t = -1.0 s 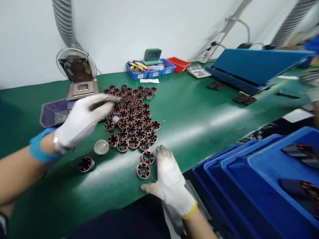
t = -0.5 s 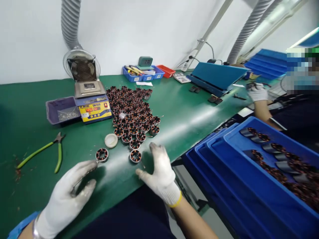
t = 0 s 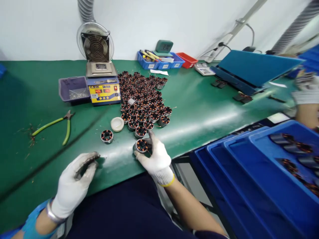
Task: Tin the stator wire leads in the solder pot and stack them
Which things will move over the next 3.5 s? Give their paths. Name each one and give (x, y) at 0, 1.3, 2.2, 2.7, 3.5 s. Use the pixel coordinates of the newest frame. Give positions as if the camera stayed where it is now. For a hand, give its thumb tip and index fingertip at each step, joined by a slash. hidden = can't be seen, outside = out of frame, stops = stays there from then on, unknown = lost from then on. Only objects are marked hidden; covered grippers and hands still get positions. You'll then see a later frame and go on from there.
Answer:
copper-wound stator: (142, 145) (118, 170) (133, 152) (135, 151) (132, 126)
right hand: (137, 152)/(147, 130) (122, 167)/(112, 176) (128, 161)/(123, 143) (130, 157)/(129, 138) (126, 133)/(125, 120)

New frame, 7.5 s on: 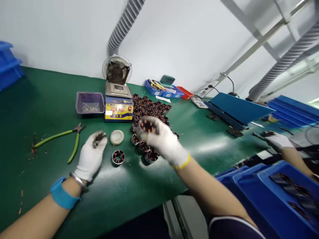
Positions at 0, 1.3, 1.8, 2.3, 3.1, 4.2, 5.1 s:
copper-wound stator: (147, 127) hidden (128, 179) stops
copper-wound stator: hidden hidden (104, 157) (101, 161) (113, 165) (107, 155) (105, 161)
right hand: (137, 135)/(139, 121) (111, 172)/(108, 174) (115, 142)/(113, 143) (108, 147)/(105, 152) (128, 146)/(124, 150) (128, 150)/(126, 136) (123, 155)/(120, 147)

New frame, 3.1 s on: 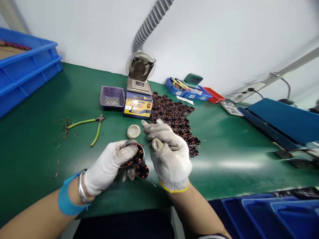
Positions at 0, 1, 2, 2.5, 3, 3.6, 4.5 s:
copper-wound stator: (134, 153) (127, 144) (124, 149) (123, 152) (124, 160) (141, 147) (145, 142)
left hand: (140, 143)/(137, 159) (125, 139)/(132, 139) unknown
right hand: (151, 138)/(146, 142) (146, 143)/(148, 129) (143, 147)/(141, 138) (135, 150)/(135, 140) (134, 163)/(123, 140) (140, 153)/(139, 137) (141, 148)/(145, 133)

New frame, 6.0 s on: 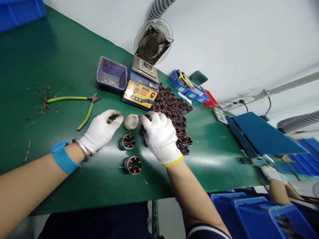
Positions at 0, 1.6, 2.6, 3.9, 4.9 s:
copper-wound stator: (146, 124) hidden hidden (143, 171) (143, 171)
left hand: (123, 116)/(121, 115) (125, 116)/(122, 116) (126, 116)/(121, 114) (133, 127)/(129, 120) (117, 111)/(129, 121)
right hand: (146, 125)/(141, 117) (156, 49)/(156, 48) unknown

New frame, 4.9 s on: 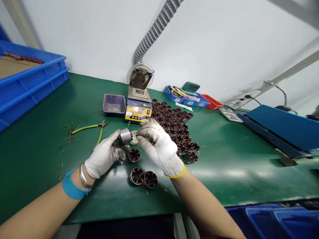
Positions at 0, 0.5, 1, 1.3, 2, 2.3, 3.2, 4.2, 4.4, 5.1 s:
copper-wound stator: (125, 137) (128, 153) (128, 151) (124, 138) (126, 139) (139, 152) (142, 156) (141, 156) (143, 154) (147, 153)
left hand: (120, 131)/(129, 137) (112, 129)/(116, 134) (123, 132)/(131, 139) (129, 139)/(120, 133) (126, 147)/(119, 139) (129, 154)/(132, 141) (139, 151)/(131, 156) (136, 157)/(129, 157) (138, 158)/(130, 160) (129, 138)/(127, 139)
right hand: (140, 137)/(138, 140) (135, 141)/(133, 144) (135, 136)/(134, 141) (138, 134)/(138, 139) (124, 153)/(122, 134) (139, 159)/(138, 141) (141, 163)/(140, 146) (143, 163)/(140, 145) (145, 160)/(142, 144) (147, 159)/(145, 143)

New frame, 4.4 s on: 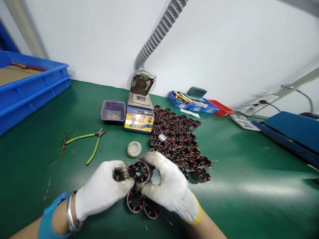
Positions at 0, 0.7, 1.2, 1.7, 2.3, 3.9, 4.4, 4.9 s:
copper-wound stator: (141, 173) (146, 171) (147, 157) (148, 151) (149, 153) (149, 86) (148, 84) (161, 96)
left hand: (134, 179)/(125, 180) (124, 153)/(123, 153) (124, 151)/(124, 152) (124, 153)/(125, 154) (125, 156)/(127, 156) (123, 145)/(122, 145) stops
right hand: (144, 180)/(140, 159) (146, 178)/(145, 158) (144, 163)/(146, 147) (144, 158)/(145, 144) (143, 158)/(146, 144) (150, 94)/(148, 87) (147, 83)/(152, 90) (158, 91)/(157, 95)

